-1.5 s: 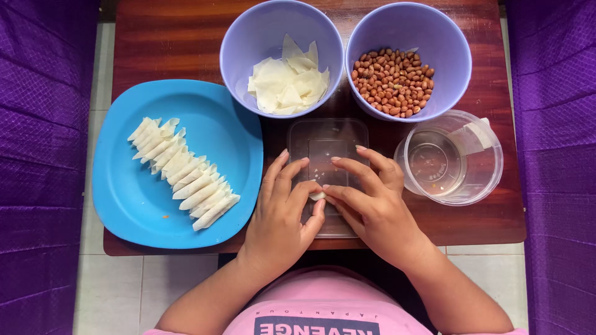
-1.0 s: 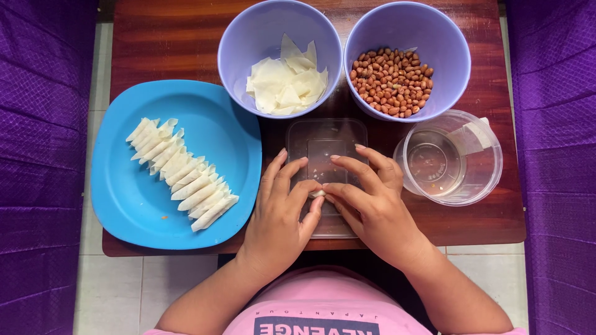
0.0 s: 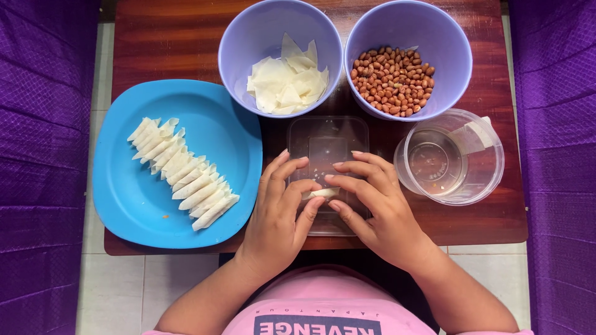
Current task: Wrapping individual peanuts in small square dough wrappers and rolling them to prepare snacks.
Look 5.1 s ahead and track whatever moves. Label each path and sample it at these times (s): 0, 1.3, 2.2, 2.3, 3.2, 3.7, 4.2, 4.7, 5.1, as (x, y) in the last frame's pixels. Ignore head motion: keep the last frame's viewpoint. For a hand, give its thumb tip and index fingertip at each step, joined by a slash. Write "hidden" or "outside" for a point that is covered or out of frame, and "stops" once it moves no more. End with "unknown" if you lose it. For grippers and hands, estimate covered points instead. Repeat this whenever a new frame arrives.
small white rolled dough wrapper: (323, 193) (319, 200) (315, 218) (305, 223) (188, 226) (189, 210) (189, 206) (191, 209) (186, 205)
left hand: (321, 198)/(319, 189) (327, 205)/(326, 189) (313, 221)/(314, 210) (305, 226)/(303, 217) (196, 225)/(191, 222) (184, 211)/(182, 215) (185, 206)/(183, 210) (188, 209)/(188, 208) (186, 210)/(182, 202)
right hand: (332, 203)/(327, 180) (335, 202)/(332, 202) (325, 224)/(317, 210) (319, 228)/(308, 215) (195, 221)/(196, 219) (194, 210)/(192, 206) (197, 204)/(193, 200) (199, 205)/(193, 204) (210, 205)/(193, 203)

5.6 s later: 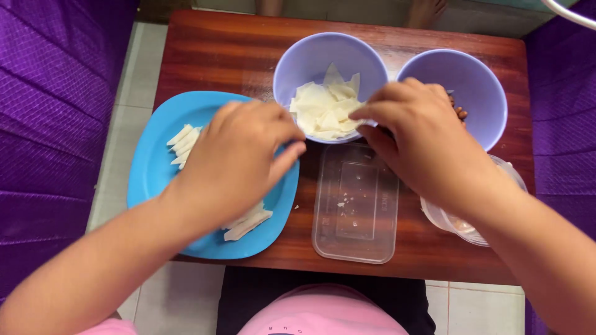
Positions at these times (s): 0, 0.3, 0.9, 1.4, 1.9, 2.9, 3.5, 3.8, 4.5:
small white square dough wrapper: hidden hidden hidden (319, 87) (347, 190) (359, 217) (359, 219) (357, 224) (350, 219)
left hand: (301, 148)/(300, 142) (288, 87)/(299, 92) (303, 88)/(307, 98) (312, 83)/(315, 84) (352, 209)/(357, 206) (356, 222)/(365, 189) (345, 222)/(363, 216) (341, 236)/(353, 234) (347, 236)/(348, 222)
right hand: (358, 132)/(349, 121) (339, 92)/(333, 82) (340, 87)/(331, 95) (331, 94)/(335, 91) (362, 201)/(359, 170) (377, 216)/(374, 199) (375, 235)/(365, 225) (361, 259)/(363, 238) (366, 233)/(359, 218)

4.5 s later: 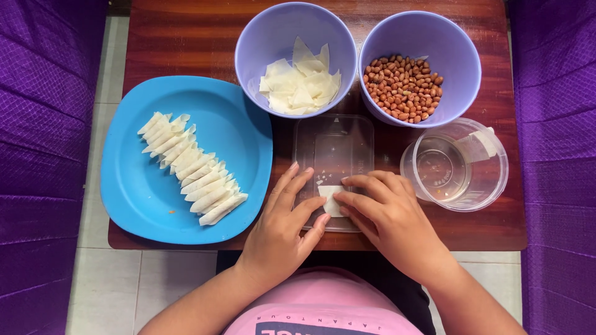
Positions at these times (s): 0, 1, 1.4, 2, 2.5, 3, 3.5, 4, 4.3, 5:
left hand: (324, 215)/(324, 201) (320, 211)/(327, 182) (324, 212)/(328, 197) (341, 218)/(339, 201) (381, 125)/(369, 126) (378, 76)/(378, 94) (380, 77)/(377, 91) (379, 75)/(381, 88) (384, 76)/(387, 86) (345, 217)/(351, 207)
right hand: (344, 211)/(336, 196) (337, 200)/(333, 183) (341, 205)/(336, 176) (356, 216)/(350, 192) (440, 112)/(433, 95) (408, 97)/(396, 99) (406, 88)/(419, 95) (396, 97)/(415, 92) (417, 92)/(438, 93) (352, 210)/(355, 203)

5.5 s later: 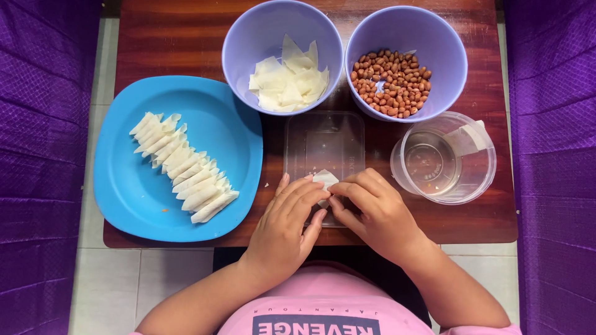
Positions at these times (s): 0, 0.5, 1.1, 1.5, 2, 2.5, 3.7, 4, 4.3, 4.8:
left hand: (322, 212)/(327, 195) (324, 206)/(326, 185) (325, 202)/(326, 174) (322, 197)/(325, 174) (320, 198)/(325, 176) (321, 200)/(322, 191) (323, 200)/(320, 186) (320, 200)/(319, 183) (320, 201)/(321, 183) (323, 204)/(324, 199)

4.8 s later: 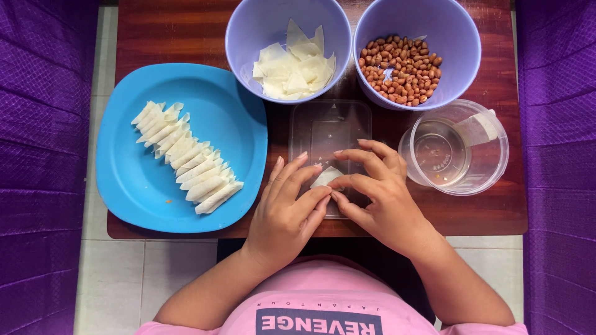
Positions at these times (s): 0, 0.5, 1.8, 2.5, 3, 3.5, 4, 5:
left hand: (327, 196)/(328, 191) (327, 194)/(327, 186) (328, 185)/(327, 178) (328, 185)/(325, 180) (328, 189)/(324, 180) (324, 187)/(323, 182) (325, 186)/(323, 180) (329, 188)/(329, 178)

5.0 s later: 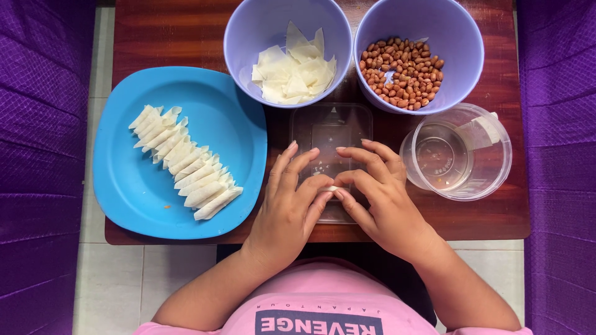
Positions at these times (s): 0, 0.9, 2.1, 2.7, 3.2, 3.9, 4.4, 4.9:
small white square dough wrapper: (332, 189) (325, 213) (196, 215) (152, 164) (159, 160) (162, 161) hidden hidden
left hand: (329, 193)/(329, 183) (333, 217)/(335, 212) (206, 218)/(196, 210) (151, 167)/(154, 169) (157, 162)/(152, 160) (157, 168)/(155, 159) (177, 160)/(171, 149) (275, 73)/(264, 68)
right hand: (337, 191)/(336, 188) (344, 217)/(334, 206) (211, 217)/(193, 206) (153, 159)/(160, 158) (163, 159)/(171, 156) (166, 161)/(167, 158) (210, 142)/(206, 136) (296, 61)/(289, 64)

